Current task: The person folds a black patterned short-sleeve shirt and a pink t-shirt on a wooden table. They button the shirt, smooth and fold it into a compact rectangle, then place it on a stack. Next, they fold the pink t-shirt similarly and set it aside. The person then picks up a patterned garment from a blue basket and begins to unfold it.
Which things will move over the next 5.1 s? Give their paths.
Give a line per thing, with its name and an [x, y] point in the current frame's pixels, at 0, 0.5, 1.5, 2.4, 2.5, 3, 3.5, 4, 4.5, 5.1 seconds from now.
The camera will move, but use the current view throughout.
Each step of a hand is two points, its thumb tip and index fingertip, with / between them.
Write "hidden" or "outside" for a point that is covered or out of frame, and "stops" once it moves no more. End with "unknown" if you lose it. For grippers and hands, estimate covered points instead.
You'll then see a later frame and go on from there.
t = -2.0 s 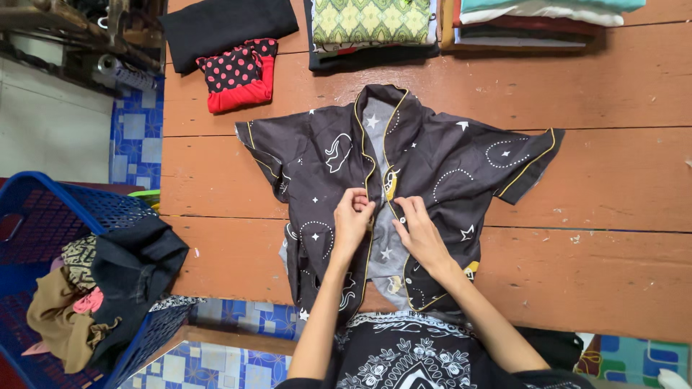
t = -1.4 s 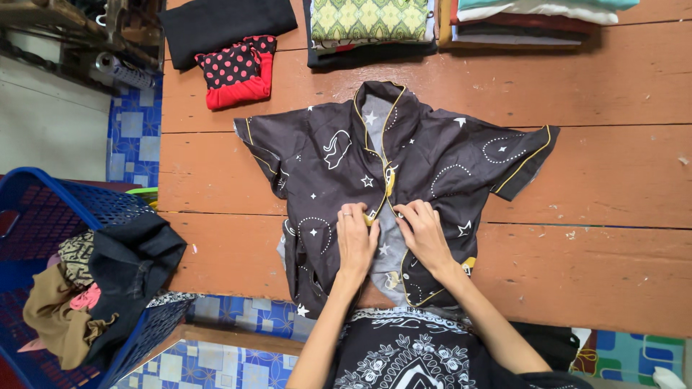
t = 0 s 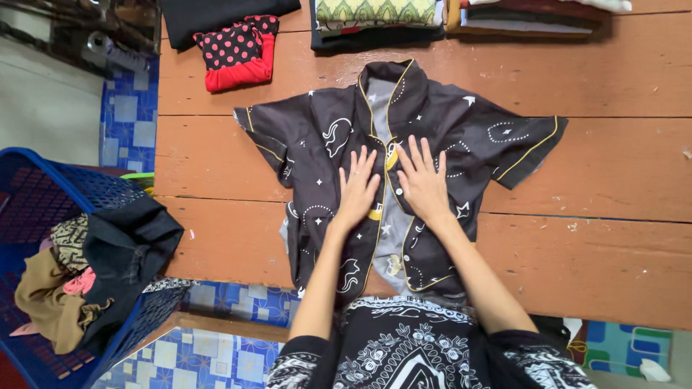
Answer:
left hand: [378, 177]/[374, 151] [387, 207]/[377, 189] [369, 198]/[366, 190] [382, 195]/[381, 188] [379, 196]/[379, 189] [367, 198]/[370, 185] [366, 216]/[365, 178] [381, 185]/[375, 183] [379, 189]/[379, 185] [380, 189]/[381, 188]
right hand: [399, 175]/[398, 146] [393, 201]/[395, 191] [395, 202]/[400, 201] [387, 199]/[392, 198] [388, 200]/[393, 198] [391, 198]/[396, 196] [393, 195]/[397, 193] [396, 192]/[398, 193] [389, 187]/[390, 187] [388, 189]/[388, 187]

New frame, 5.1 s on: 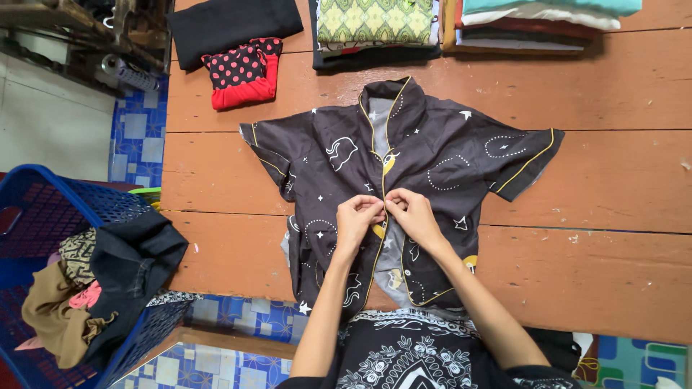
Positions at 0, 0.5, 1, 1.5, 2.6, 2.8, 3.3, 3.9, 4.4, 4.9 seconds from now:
black patterned short-sleeve shirt: [386, 193] [389, 195] [391, 197] [397, 162] [394, 189] [395, 184] [398, 180] [401, 170] stops
left hand: [379, 201]/[380, 200] [382, 202]/[385, 201] [373, 249]/[360, 213] [362, 179]/[355, 160] [306, 225]/[302, 216] [336, 263]/[332, 256] [381, 240]/[380, 222] [386, 207]/[383, 179] [386, 211]/[383, 182] [396, 204]/[389, 189]
right hand: [387, 201]/[387, 199] [386, 198]/[386, 201] [437, 229]/[445, 198] [456, 167]/[464, 138] [484, 237]/[494, 238] [465, 271]/[478, 264] [432, 226]/[435, 209] [419, 201]/[426, 174] [418, 212]/[426, 183] [427, 200]/[428, 191]

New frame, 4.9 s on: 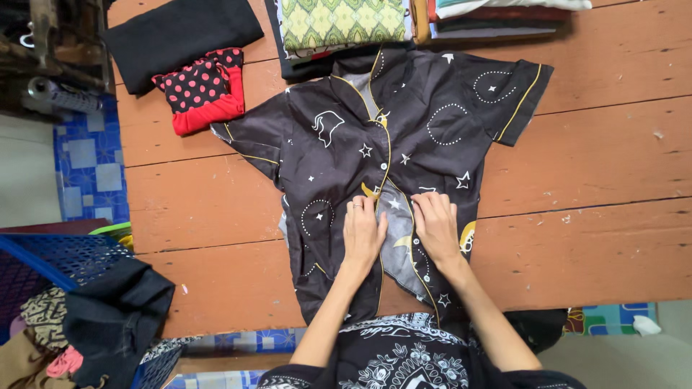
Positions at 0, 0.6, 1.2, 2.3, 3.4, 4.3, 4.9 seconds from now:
left hand: [382, 215]/[373, 201] [381, 220]/[376, 215] [382, 220]/[381, 213] [387, 219]/[385, 215] [378, 217]/[377, 210] [384, 248]/[380, 242] [382, 245]/[384, 241]
right hand: [414, 208]/[414, 198] [401, 220]/[403, 214] [392, 228]/[388, 216] [396, 220]/[395, 214] [408, 218]/[410, 209] [402, 241]/[404, 236] [399, 255]/[400, 250]

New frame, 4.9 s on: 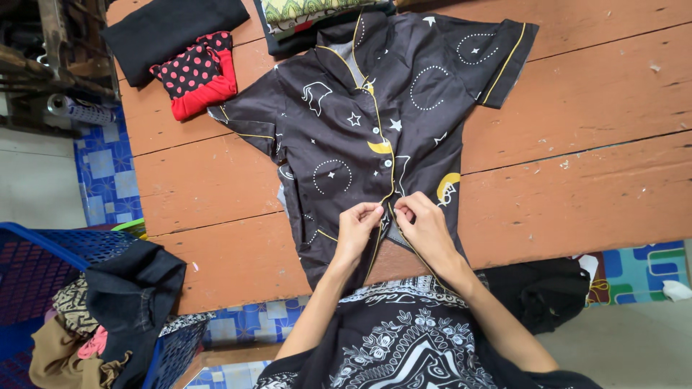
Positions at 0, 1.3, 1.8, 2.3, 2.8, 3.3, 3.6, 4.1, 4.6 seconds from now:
black patterned short-sleeve shirt: [379, 147] [377, 144] [378, 143] [373, 144] [367, 136] stops
left hand: [381, 209]/[383, 206] [394, 206]/[386, 192] [383, 204]/[376, 197] [358, 193]/[346, 169] [354, 173]/[337, 154] [381, 200]/[371, 196] [372, 202]/[367, 201] [381, 196]/[382, 194] [380, 195]/[383, 197]
right hand: [396, 211]/[397, 206] [398, 203]/[398, 199] [400, 204]/[404, 189] [409, 195]/[408, 170] [411, 178]/[407, 163] [407, 186]/[408, 176] [407, 192]/[406, 187] [390, 199]/[391, 193] [391, 200]/[390, 193]

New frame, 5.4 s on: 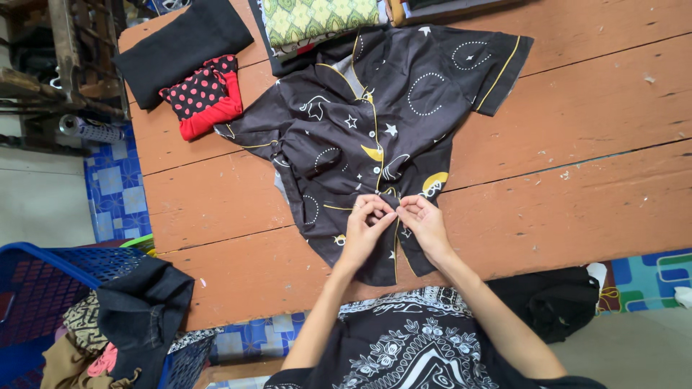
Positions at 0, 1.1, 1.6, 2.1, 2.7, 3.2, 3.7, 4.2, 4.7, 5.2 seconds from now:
black patterned short-sleeve shirt: [374, 152] [381, 185] [397, 232] [397, 229] [394, 226] [396, 217] [405, 204] [455, 184] outside outside
left hand: [394, 216]/[390, 213] [306, 241]/[305, 238] [319, 181]/[316, 182] [351, 121]/[349, 140] [353, 108]/[337, 101] [314, 152]/[308, 151] [313, 146]/[303, 128] [383, 68]/[377, 87] outside outside
right hand: [399, 208]/[400, 204] [459, 231]/[440, 203] [450, 157]/[450, 149] [387, 123]/[404, 125] [397, 100]/[401, 97] [445, 132]/[449, 123] [517, 114]/[525, 99] [639, 131]/[616, 136] outside outside

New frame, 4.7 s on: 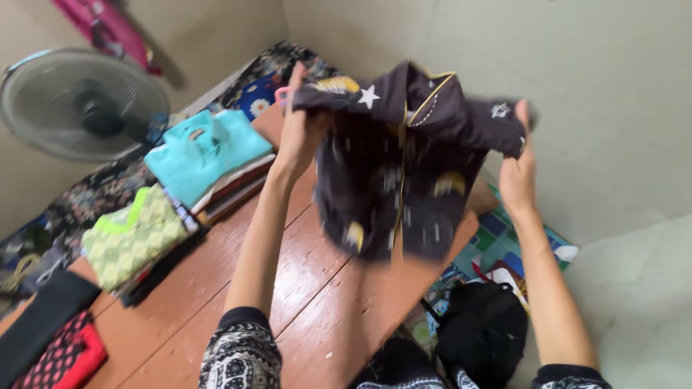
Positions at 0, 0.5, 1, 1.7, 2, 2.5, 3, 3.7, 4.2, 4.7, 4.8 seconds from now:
black patterned short-sleeve shirt: [402, 162] [419, 151] [352, 214] [321, 238] [319, 234] [326, 265] [321, 305] [278, 331] [280, 330] [280, 335] [272, 337]
left hand: [315, 100]/[302, 68] [313, 132]/[323, 116] [241, 223]/[247, 219] [232, 268]/[202, 256] [299, 303]/[271, 295] [298, 370]/[272, 359] outside outside outside [217, 369]/[217, 366] [197, 377]/[199, 375]
right hand: [508, 132]/[514, 106] [497, 224]/[489, 190] [383, 313]/[381, 302] [326, 342]/[311, 320] [379, 234]/[376, 209] [397, 261]/[390, 239] [321, 333]/[305, 318] [226, 365]/[209, 364] [227, 358]/[214, 358] [224, 353]/[209, 355] [221, 346]/[192, 352]

